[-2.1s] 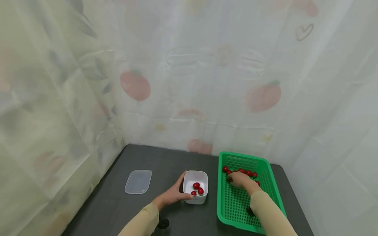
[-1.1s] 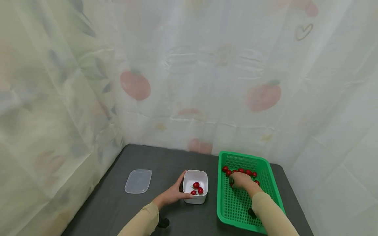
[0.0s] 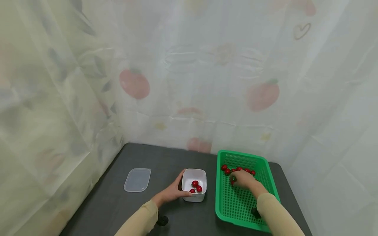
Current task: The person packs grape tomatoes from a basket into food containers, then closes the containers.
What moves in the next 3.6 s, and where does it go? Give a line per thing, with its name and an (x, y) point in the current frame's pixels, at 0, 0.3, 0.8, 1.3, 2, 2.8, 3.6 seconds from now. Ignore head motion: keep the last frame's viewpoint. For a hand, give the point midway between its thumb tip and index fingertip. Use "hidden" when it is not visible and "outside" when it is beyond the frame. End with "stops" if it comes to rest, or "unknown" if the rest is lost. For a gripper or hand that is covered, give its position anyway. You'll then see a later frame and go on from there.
red grape tomato: (233, 183) (232, 177) (224, 168) (210, 168) (197, 173) (191, 178) (188, 188)
right hand: (228, 185) (228, 178) (220, 168) (205, 170) (192, 174) (187, 179) (199, 172)

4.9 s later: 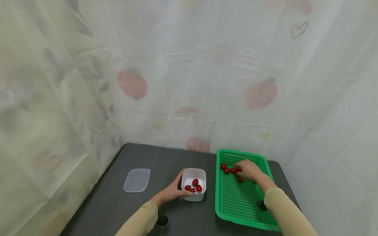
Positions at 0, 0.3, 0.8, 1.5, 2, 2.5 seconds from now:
right hand: (231, 172) (235, 174) (236, 178) (237, 182) (237, 184) (236, 185)

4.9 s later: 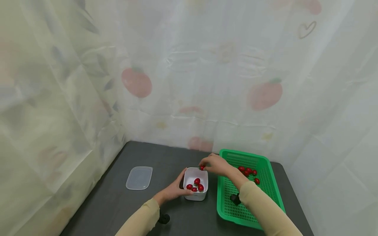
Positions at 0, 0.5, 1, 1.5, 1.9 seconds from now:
red grape tomato: (202, 167) (195, 171) (193, 174) (192, 178) (191, 180)
right hand: (197, 169) (191, 172) (189, 176) stops

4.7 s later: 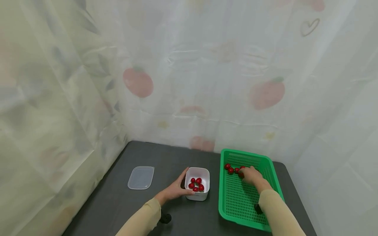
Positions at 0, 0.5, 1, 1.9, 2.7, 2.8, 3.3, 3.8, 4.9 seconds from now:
red grape tomato: (241, 175) (241, 176) (240, 178) (240, 181) (240, 183) (240, 182) (235, 171) (222, 168) (202, 174)
right hand: (238, 177) (238, 178) (238, 179) (237, 183) (237, 184) (236, 182) (232, 172) (219, 169) (197, 176)

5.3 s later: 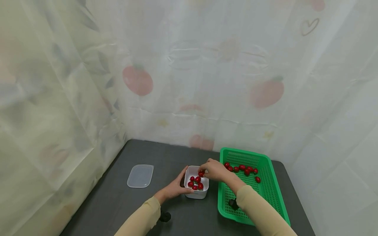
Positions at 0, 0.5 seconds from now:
red grape tomato: (201, 174) (203, 184)

